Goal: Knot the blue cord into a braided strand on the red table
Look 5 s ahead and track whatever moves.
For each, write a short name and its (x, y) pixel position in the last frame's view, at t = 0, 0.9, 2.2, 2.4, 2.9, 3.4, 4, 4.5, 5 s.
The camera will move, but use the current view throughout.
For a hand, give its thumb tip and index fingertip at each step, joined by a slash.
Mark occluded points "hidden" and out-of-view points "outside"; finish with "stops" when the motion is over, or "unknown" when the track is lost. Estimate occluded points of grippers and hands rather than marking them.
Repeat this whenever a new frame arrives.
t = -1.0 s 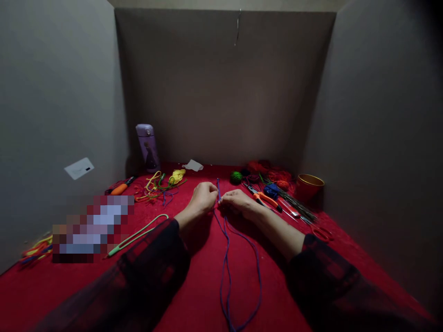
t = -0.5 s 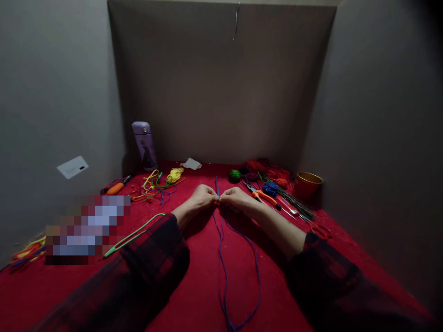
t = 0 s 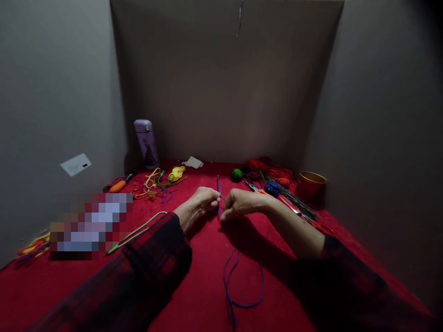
blue braided cord: (219, 205) (219, 205) (228, 216) (220, 202) (219, 201) (218, 204) (220, 204) (224, 209) (227, 219)
left hand: (220, 200)/(218, 201) (215, 200)/(218, 202) (232, 197)/(235, 201) (215, 196)/(220, 202) (219, 197)/(218, 201) (219, 198)/(218, 200) (219, 197)/(219, 201) (220, 209)/(221, 214) (235, 201)/(237, 204)
right hand: (222, 213)/(228, 215) (218, 201)/(225, 202) (223, 198)/(229, 201) (221, 198)/(228, 200) (224, 197)/(226, 200) (217, 216)/(225, 223) (218, 194)/(224, 201) (219, 199)/(227, 203) unknown

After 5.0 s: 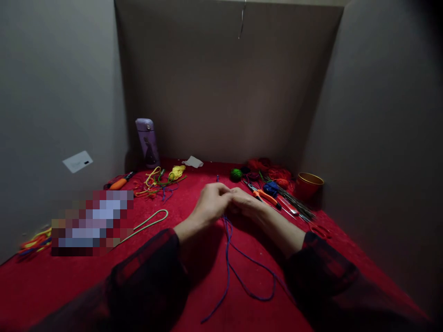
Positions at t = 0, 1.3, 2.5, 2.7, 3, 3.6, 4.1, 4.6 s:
blue braided cord: (226, 218) (219, 200) (219, 206) (223, 220) (220, 205) stops
left hand: (234, 200)/(236, 203) (220, 197)/(217, 201) (270, 296)/(262, 297) (227, 200)/(231, 201) (219, 200)/(221, 205) (222, 200)/(221, 201) (221, 199)/(221, 202) (217, 204)/(219, 208)

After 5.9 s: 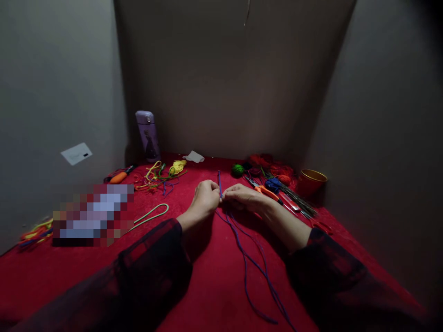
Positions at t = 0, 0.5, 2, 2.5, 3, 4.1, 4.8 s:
left hand: (222, 192)/(224, 196) (221, 198)/(221, 200) (216, 198)/(217, 200) (257, 280)/(257, 289) unknown
right hand: (227, 200)/(231, 205) (225, 197)/(230, 201) (221, 198)/(225, 202) (222, 200)/(228, 201) (223, 201)/(226, 203) (219, 215)/(229, 220) (219, 193)/(223, 203)

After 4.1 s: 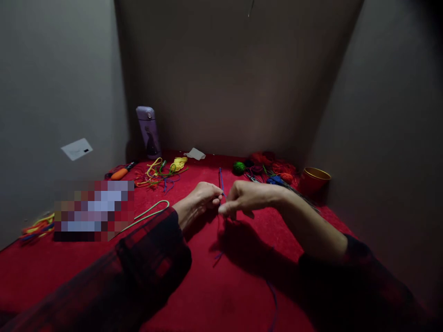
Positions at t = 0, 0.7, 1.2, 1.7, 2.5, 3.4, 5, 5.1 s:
blue braided cord: (223, 197) (220, 201) (220, 184) (223, 202) stops
left hand: (222, 195)/(222, 196) (221, 194)/(220, 199) (228, 208)/(227, 212) (226, 190)/(228, 196) (223, 196)/(223, 201) (221, 198)/(220, 201) (221, 194)/(226, 197) (221, 197)/(226, 202)
right hand: (220, 212)/(230, 217) (220, 190)/(224, 200) unknown

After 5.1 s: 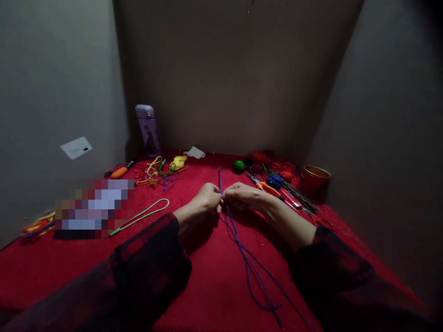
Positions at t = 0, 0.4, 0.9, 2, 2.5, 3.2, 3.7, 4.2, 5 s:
blue braided cord: (223, 200) (223, 202) (222, 202) (225, 209) (220, 201) (221, 202) (221, 191) (221, 195) (225, 200)
left hand: (221, 196)/(225, 200) (222, 197)/(222, 200) (222, 198)/(220, 200) (220, 205)/(222, 208) (268, 266)/(258, 271) (222, 195)/(220, 198) (222, 198)/(219, 201) (222, 194)/(222, 199) (225, 193)/(223, 200)
right hand: (224, 199)/(230, 202) (227, 199)/(232, 203) (225, 223)/(234, 225) unknown

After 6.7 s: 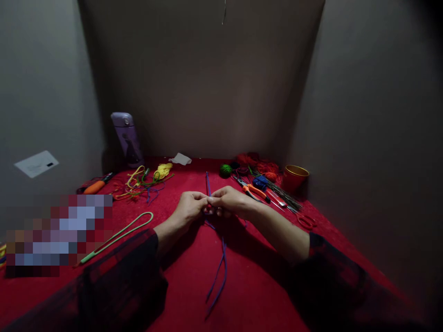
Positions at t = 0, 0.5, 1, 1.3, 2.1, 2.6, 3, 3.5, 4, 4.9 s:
left hand: (213, 199)/(212, 204) (213, 197)/(211, 204) (216, 199)/(214, 203) (216, 197)/(214, 203) (210, 202)/(205, 208) (207, 204)/(205, 207) (251, 265)/(239, 278) (210, 202)/(209, 211) stops
right hand: (207, 200)/(209, 209) (215, 204)/(211, 204) (209, 207)/(205, 205) (212, 208)/(207, 203) (209, 202)/(216, 205) (207, 205)/(218, 208) (210, 210)/(218, 210) (209, 206)/(217, 207) (213, 220)/(219, 224) (208, 199)/(217, 208)

